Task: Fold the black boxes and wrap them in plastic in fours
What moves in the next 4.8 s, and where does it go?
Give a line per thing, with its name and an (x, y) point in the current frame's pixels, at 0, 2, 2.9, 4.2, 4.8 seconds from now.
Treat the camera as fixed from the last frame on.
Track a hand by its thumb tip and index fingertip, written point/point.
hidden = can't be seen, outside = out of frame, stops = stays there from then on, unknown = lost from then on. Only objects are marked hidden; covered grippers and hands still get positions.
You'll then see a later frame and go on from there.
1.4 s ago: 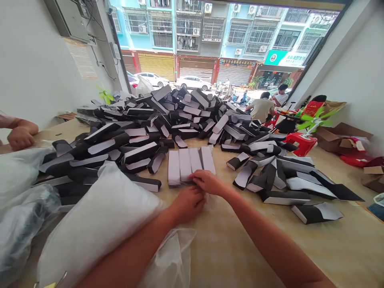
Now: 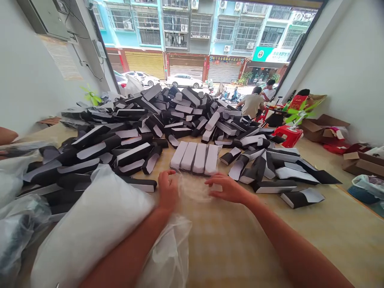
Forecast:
left hand: (173, 178)/(175, 174) (184, 185)/(186, 185) (184, 182)/(189, 178) (178, 177)/(174, 173) (176, 177)/(174, 172)

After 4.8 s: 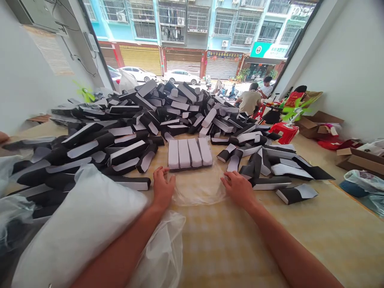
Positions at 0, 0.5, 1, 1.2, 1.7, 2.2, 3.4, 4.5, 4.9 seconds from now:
left hand: (172, 176)/(170, 171) (177, 175)/(175, 166) (172, 181)/(171, 174) (169, 180)/(171, 174) (174, 185)/(174, 176) (170, 181)/(172, 177) (169, 172)/(179, 179) (174, 177)/(176, 185) (188, 190)/(187, 191)
right hand: (223, 178)/(222, 175) (222, 178)/(223, 176) (228, 179)/(225, 175) (230, 175)/(227, 173) (230, 169)/(229, 168) (230, 169)/(231, 169) (179, 194)/(178, 197) (223, 201)/(221, 191) (225, 179)/(225, 182)

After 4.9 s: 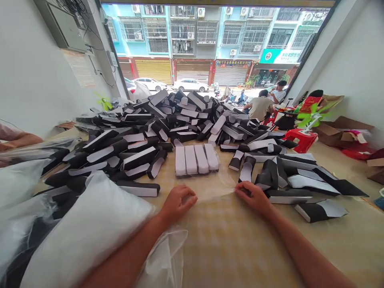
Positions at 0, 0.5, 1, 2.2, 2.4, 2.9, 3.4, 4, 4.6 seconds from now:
four folded boxes in a clear plastic bag: (196, 162) (197, 162) (197, 162) (197, 163) (197, 164) (198, 166) (199, 166) (203, 171) (206, 172)
left hand: (197, 199)/(196, 199) (182, 185)/(183, 186) (177, 181)/(177, 186) (180, 186)/(180, 190) (179, 185)/(180, 192) (179, 187)/(182, 187) (181, 192)/(183, 189) (183, 188)/(179, 190) (187, 188)/(181, 176)
right hand: (237, 189)/(236, 192) (231, 195)/(231, 187) (238, 180)/(236, 188) (231, 188)/(230, 191) (233, 185)/(233, 191) (235, 187)/(231, 191) (232, 191)/(228, 188) (230, 187)/(235, 195) (231, 185)/(232, 180)

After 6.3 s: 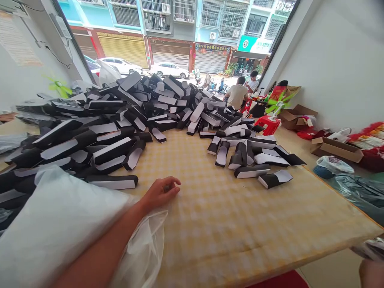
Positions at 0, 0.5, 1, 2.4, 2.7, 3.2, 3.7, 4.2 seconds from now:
empty clear plastic bag: hidden hidden hidden (179, 177) (186, 152) (174, 158) (182, 175) (179, 184)
left hand: (180, 189)/(180, 186) (175, 179)/(177, 185) (161, 166)/(168, 170) (166, 175)/(170, 170) (165, 171)/(156, 162) (158, 167)/(151, 160) (154, 168)/(159, 162) (159, 169)/(156, 161)

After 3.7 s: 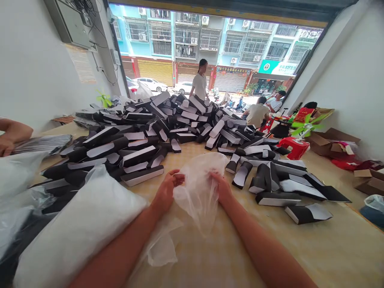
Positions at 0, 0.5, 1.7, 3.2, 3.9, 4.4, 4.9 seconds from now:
empty clear plastic bag: (199, 189) (195, 198) (199, 175) (192, 170) (199, 170) (193, 168) (197, 183)
left hand: (174, 177)/(179, 172) (179, 179)/(176, 170) (183, 184)/(178, 170) (168, 186)/(172, 185) (170, 181)/(171, 169) (171, 185)/(179, 174) (168, 186)/(178, 179)
right hand: (211, 171)/(211, 172) (208, 177)/(208, 171) (222, 169)/(222, 169) (201, 180)/(200, 171) (199, 179)/(207, 163) (195, 189)/(193, 176) (226, 181)/(214, 169)

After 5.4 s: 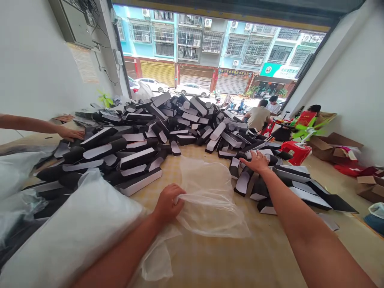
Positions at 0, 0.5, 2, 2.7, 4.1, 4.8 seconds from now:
empty clear plastic bag: (208, 198) (209, 199) (203, 193) (195, 198) (191, 207) (191, 206)
black and white paper box: hidden hidden hidden (236, 172) (187, 181) (186, 177)
left hand: (182, 200)/(187, 200) (181, 197)/(186, 197) (177, 192)/(182, 190) (171, 188)/(176, 186) (176, 186)/(185, 190) (183, 189)/(176, 177)

